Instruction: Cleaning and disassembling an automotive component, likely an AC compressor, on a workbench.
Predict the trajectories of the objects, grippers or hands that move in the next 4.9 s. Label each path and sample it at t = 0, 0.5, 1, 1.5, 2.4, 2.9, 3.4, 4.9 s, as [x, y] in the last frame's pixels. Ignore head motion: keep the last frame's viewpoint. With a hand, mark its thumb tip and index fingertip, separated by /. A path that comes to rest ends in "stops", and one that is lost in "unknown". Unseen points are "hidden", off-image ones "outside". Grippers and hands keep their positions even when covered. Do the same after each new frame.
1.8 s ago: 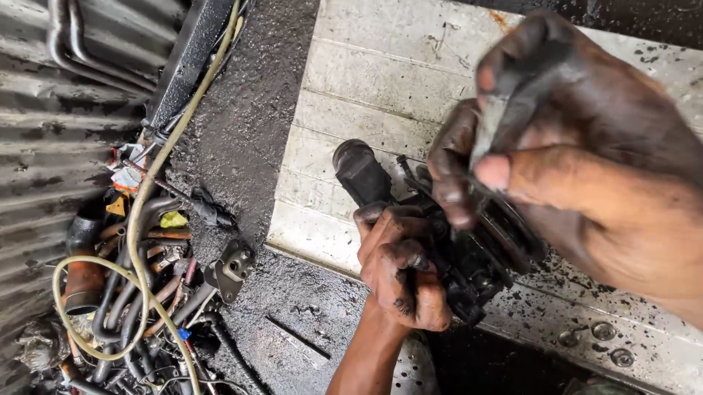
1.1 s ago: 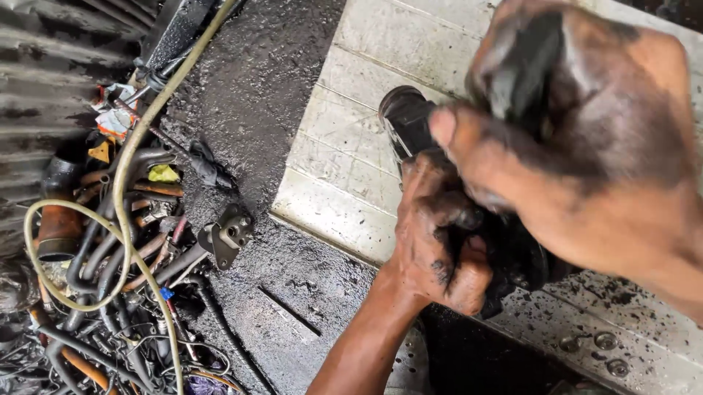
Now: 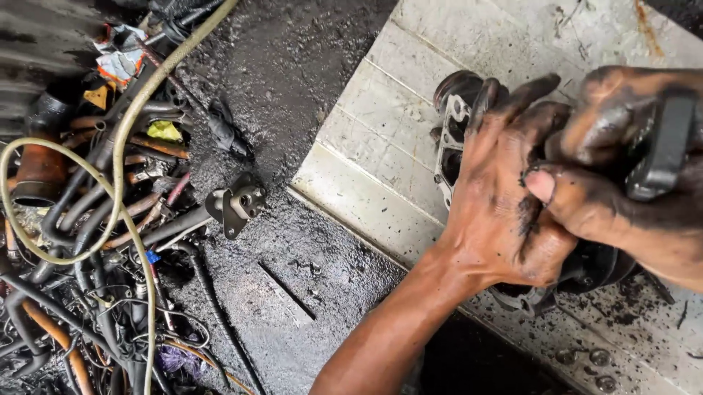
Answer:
black pump housing with grooved pulley: [555, 219] [564, 228] [539, 203] [533, 210] [538, 205] [582, 193] [557, 240] [544, 220]
flat metal scraper blade: [654, 154] [652, 108] [629, 186] [625, 189] [595, 205] outside outside [626, 237]
left hand: [565, 199]/[550, 117] [540, 179]/[535, 109] [570, 173]/[536, 89] [565, 131]/[512, 63] [515, 191]/[510, 67] [532, 96]/[532, 87] [501, 203]/[516, 176] [543, 200]/[491, 113]
right hand: [543, 171]/[568, 164] [562, 123]/[584, 163] [547, 201]/[557, 194] [555, 207]/[564, 204] [531, 258]/[557, 152] outside outside [592, 210]/[584, 211]

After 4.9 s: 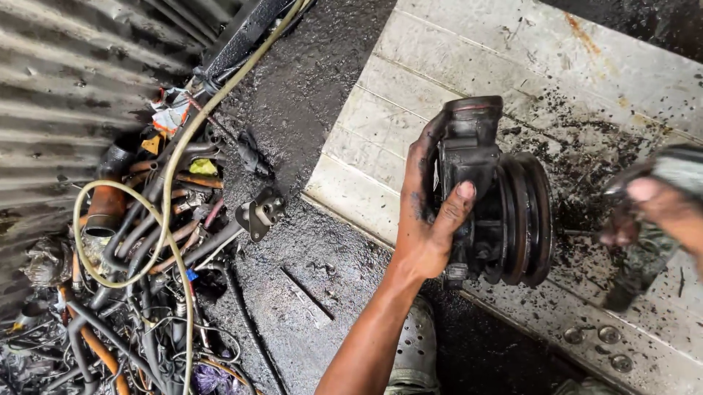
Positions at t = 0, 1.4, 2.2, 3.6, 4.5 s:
flat metal scraper blade: [654, 236] [453, 346] [462, 329] [535, 288] [556, 314]
left hand: [477, 185]/[443, 124] [491, 234]/[439, 167] [481, 240]/[445, 193] [476, 242]/[420, 197] [477, 239]/[431, 190]
right hand: [612, 210]/[606, 213] [584, 292]/[582, 286] outside/[493, 369] [575, 358]/[552, 309] [595, 333]/[569, 300]

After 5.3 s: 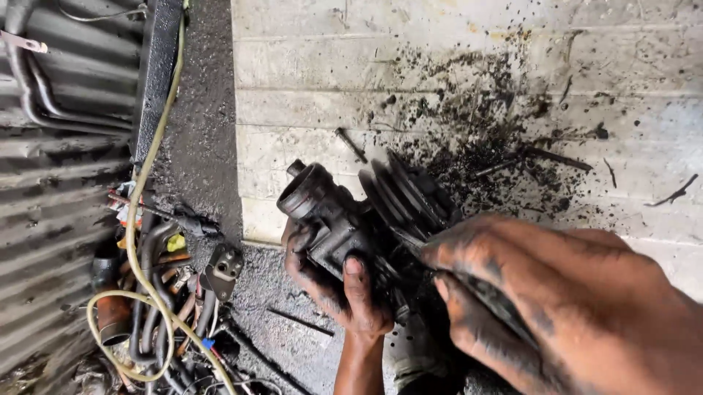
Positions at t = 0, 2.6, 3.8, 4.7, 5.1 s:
black pump housing with grooved pulley: [362, 225] [433, 222] [415, 205] [423, 209] [422, 206]
flat metal scraper blade: [467, 283] [497, 298] [460, 257] [465, 264] [449, 268]
left hand: [355, 257]/[306, 227] [427, 249]/[365, 212] [356, 199]/[334, 161] [378, 206]/[331, 163] [383, 203]/[335, 161]
right hand: [455, 292]/[443, 265] [597, 354]/[560, 318] [505, 375]/[480, 324] [511, 358]/[496, 320] [490, 357]/[468, 326]

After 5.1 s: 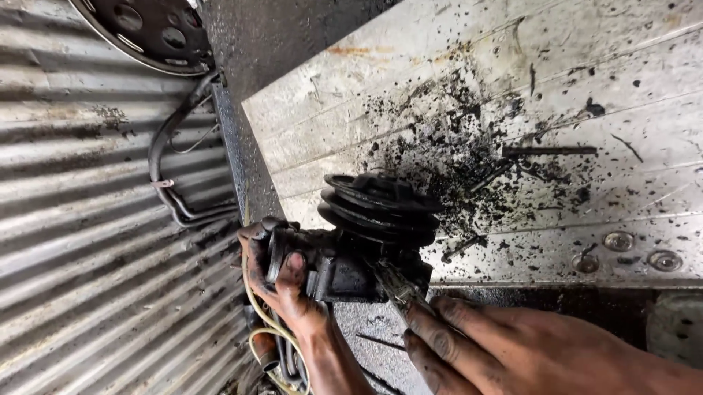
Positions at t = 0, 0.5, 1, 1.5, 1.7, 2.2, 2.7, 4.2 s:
black pump housing with grooved pulley: [354, 248] [352, 253] [349, 251] [351, 248] [355, 243] [349, 253] [343, 251] [326, 262]
flat metal scraper blade: [404, 294] [392, 288] [394, 280] [391, 283] [402, 287] [414, 304] [449, 283] [265, 190]
right hand: [457, 377]/[425, 347] [452, 379]/[419, 344] [443, 384]/[427, 323] [437, 379]/[411, 329] [452, 382]/[425, 329] [446, 338]/[400, 282] [449, 305]/[394, 271] [278, 216]/[277, 193]

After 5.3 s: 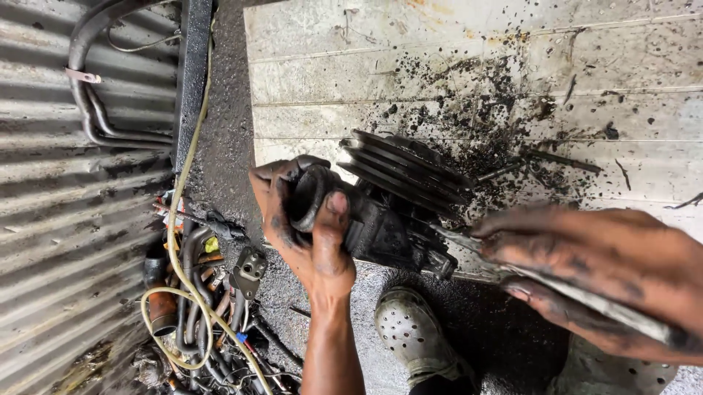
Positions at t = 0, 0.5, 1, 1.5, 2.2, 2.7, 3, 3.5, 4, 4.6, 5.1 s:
black pump housing with grooved pulley: [382, 211] [423, 224] [411, 232] [407, 233] [421, 229] [424, 234] [419, 235] [415, 232] [420, 229] stops
flat metal scraper blade: [549, 283] [521, 303] [489, 312] [512, 308] [508, 304] [518, 300] [514, 313] [509, 313] [500, 317] [505, 307] [476, 300]
left hand: [336, 200]/[316, 175] [390, 236]/[347, 199] [363, 242]/[314, 201] [352, 247]/[317, 204] [381, 247]/[337, 211] [384, 249]/[333, 207] [381, 250]/[330, 206] [367, 246]/[328, 200] [374, 237]/[335, 202] [374, 241]/[322, 200] [371, 243]/[328, 203]
right hand: [528, 298]/[521, 255] [541, 327]/[517, 286] [529, 351]/[505, 298] [538, 331]/[508, 298] [530, 339]/[507, 302] [547, 333]/[525, 287] [538, 334]/[509, 296] [532, 332]/[523, 291] [527, 340]/[506, 295] [526, 343]/[511, 300] [520, 357]/[492, 311]

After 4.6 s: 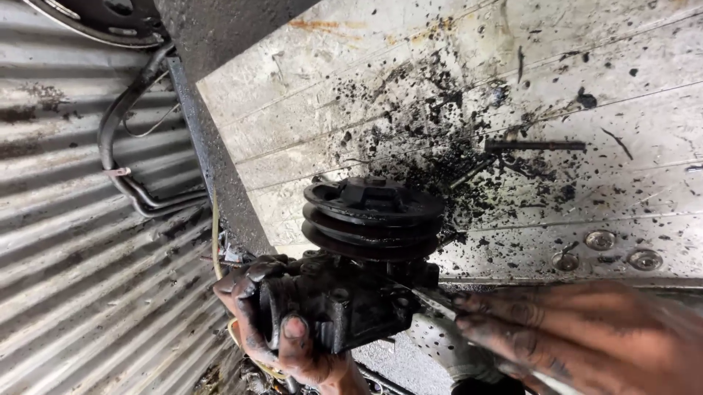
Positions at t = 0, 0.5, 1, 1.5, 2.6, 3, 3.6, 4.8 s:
black pump housing with grooved pulley: [356, 274] [355, 271] [348, 272] [348, 275] [339, 270] [335, 263] [328, 259] [348, 282]
flat metal scraper blade: [478, 331] [452, 325] [423, 306] [429, 304] [425, 290] [417, 271] [492, 282] [180, 225]
left hand: [287, 315]/[263, 269] [292, 314]/[272, 269] [281, 311]/[265, 268] [276, 312]/[262, 266] [273, 305]/[254, 262] [262, 289]/[253, 259] [256, 282]/[253, 250] [295, 303]/[209, 263]
right hand: [510, 367]/[477, 326] [510, 382]/[466, 337] outside/[449, 343] outside/[456, 337] [499, 368]/[444, 322] [493, 308]/[451, 306] [423, 353]/[371, 309] [258, 259]/[230, 223]

